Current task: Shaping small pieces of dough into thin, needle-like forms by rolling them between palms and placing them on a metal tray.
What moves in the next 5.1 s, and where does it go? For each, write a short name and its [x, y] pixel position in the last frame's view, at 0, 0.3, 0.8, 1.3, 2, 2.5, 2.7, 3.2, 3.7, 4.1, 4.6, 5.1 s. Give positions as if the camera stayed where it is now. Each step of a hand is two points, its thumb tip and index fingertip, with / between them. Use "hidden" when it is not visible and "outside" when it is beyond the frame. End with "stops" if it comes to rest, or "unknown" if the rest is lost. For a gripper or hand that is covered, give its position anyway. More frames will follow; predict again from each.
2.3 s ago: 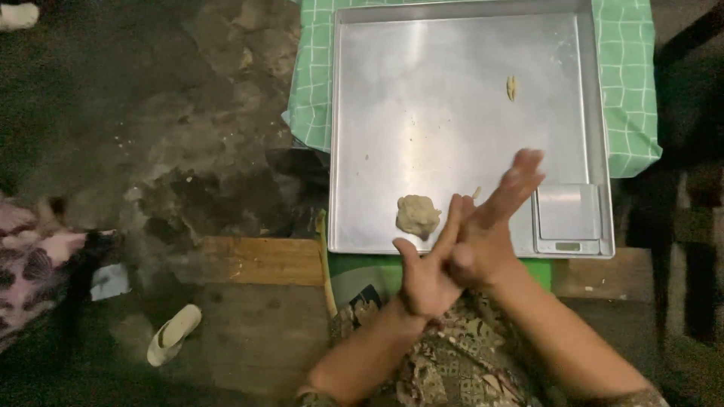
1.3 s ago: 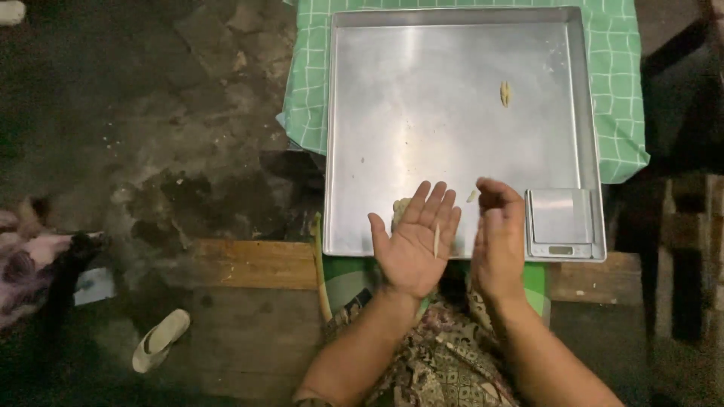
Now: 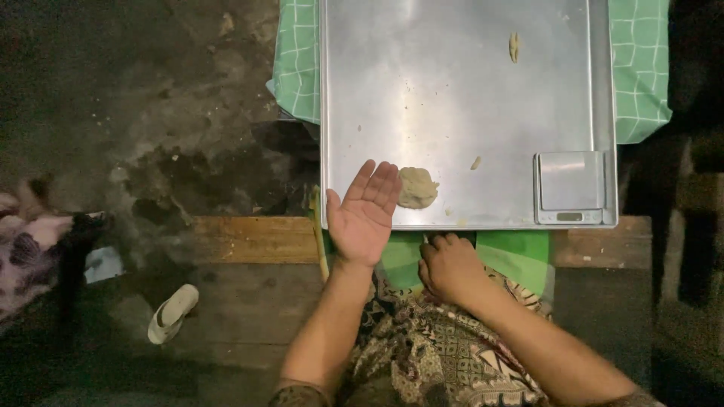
thin rolled dough piece: [425, 239] [434, 247] hidden hidden [425, 216] [432, 213] [434, 211] [442, 208] [435, 205] [498, 109] [452, 81] [452, 81]
thin rolled dough piece: [475, 163] [475, 163] [475, 163] [475, 163] [475, 163] [475, 163] [475, 163] [475, 163] [475, 163] [475, 163] [476, 159] [425, 221]
left hand: [325, 190]/[369, 161] [350, 200]/[383, 181] [375, 201]/[454, 149] [409, 260]/[436, 157] [363, 176]/[440, 141] [385, 210]/[444, 174] [367, 213]/[413, 152] [377, 166]/[454, 134] [364, 174]/[438, 130] [356, 173]/[416, 133] [346, 195]/[397, 162] [360, 174]/[437, 130]
right hand: [420, 263]/[427, 255] [440, 267]/[441, 261] [412, 240]/[452, 165] [397, 208]/[431, 144] [432, 221]/[440, 192] [404, 203]/[444, 117] [418, 179]/[458, 100] [479, 191]/[480, 169] [438, 224]/[444, 201] [494, 118]/[498, 109] [479, 162]/[476, 160] [450, 202]/[464, 152]

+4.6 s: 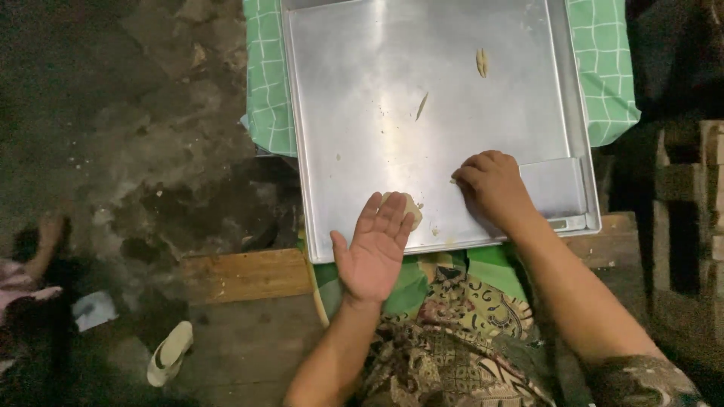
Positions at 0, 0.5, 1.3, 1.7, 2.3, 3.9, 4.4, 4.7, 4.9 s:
thin rolled dough piece: [455, 180] [408, 253] [424, 248] [434, 245] [414, 234] hidden [421, 240] stops
left hand: [328, 233]/[377, 193] [339, 214]/[411, 161] outside/[436, 365] [351, 238]/[418, 176] [342, 226]/[404, 166] [415, 325]/[424, 215] [348, 225]/[421, 169] [342, 222]/[380, 172] [374, 228]/[412, 179]
right hand: [459, 180]/[456, 178] [429, 239]/[437, 187] [554, 263]/[537, 198] [566, 243]/[543, 120] [407, 257]/[406, 245] [525, 235]/[517, 142] [573, 215]/[558, 126] [431, 298]/[440, 205] [385, 268]/[376, 198]

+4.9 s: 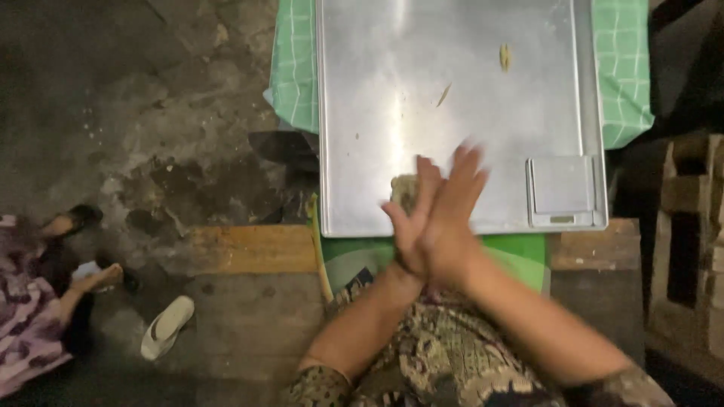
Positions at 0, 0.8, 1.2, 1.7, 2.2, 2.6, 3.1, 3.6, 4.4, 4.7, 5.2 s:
thin rolled dough piece: [443, 95] [443, 95] [443, 95] [443, 95] [443, 95] [443, 95] [442, 101] [391, 199] [408, 212] [413, 217] [416, 224]
thin rolled dough piece: [436, 223] [437, 227] [433, 226] [427, 224] [422, 223] [439, 175] [458, 122] stops
left hand: [398, 197]/[435, 157] [359, 204]/[433, 151] [373, 237]/[427, 160] [353, 224]/[411, 162] [352, 187]/[421, 146] [349, 189]/[402, 141] [329, 199]/[365, 163] [338, 173]/[399, 127] [345, 222]/[397, 153] [351, 185]/[424, 144] [354, 190]/[425, 151]
right hand: [406, 234]/[404, 165] [435, 244]/[441, 221] [428, 223]/[467, 162] [383, 233]/[422, 159] [524, 183]/[507, 127] [435, 196]/[436, 193] [453, 100]/[445, 94] [396, 192]/[397, 191] [418, 198]/[446, 101] [575, 135]/[533, 70] [421, 227]/[427, 206]

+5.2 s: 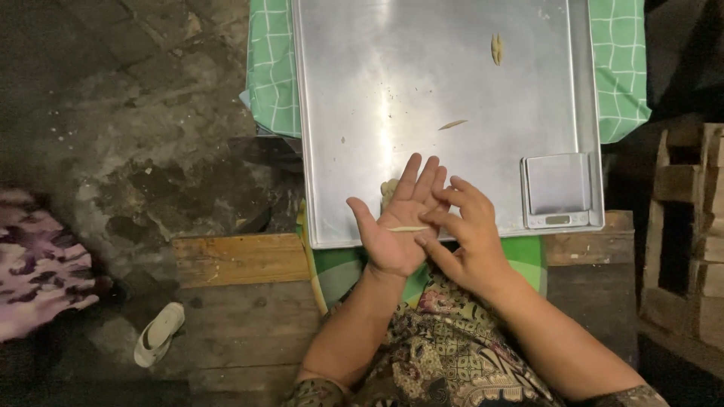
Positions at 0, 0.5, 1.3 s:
thin rolled dough piece: [408, 228] [434, 140] hidden
left hand: [342, 202]/[416, 156] [322, 208]/[372, 160] [342, 206]/[415, 135]
right hand: [415, 238]/[420, 217] [452, 145]/[454, 136] [399, 215]/[417, 134]

